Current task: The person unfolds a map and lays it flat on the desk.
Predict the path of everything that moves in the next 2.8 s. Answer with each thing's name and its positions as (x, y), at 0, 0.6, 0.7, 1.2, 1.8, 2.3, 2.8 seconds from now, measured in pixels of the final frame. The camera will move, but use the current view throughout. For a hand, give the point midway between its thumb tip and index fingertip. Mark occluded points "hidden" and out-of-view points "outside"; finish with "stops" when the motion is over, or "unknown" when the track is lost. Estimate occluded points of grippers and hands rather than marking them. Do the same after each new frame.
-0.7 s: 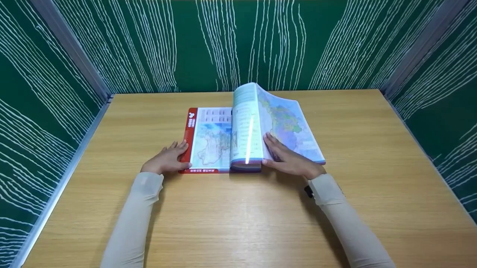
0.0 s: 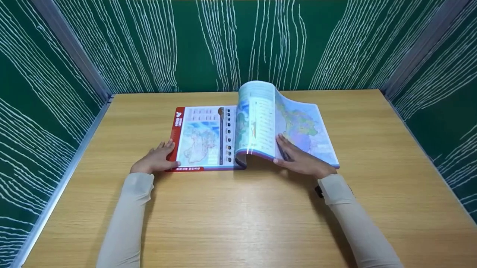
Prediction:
left hand: (187, 152) (176, 152) (174, 153) (166, 153) (160, 153) stops

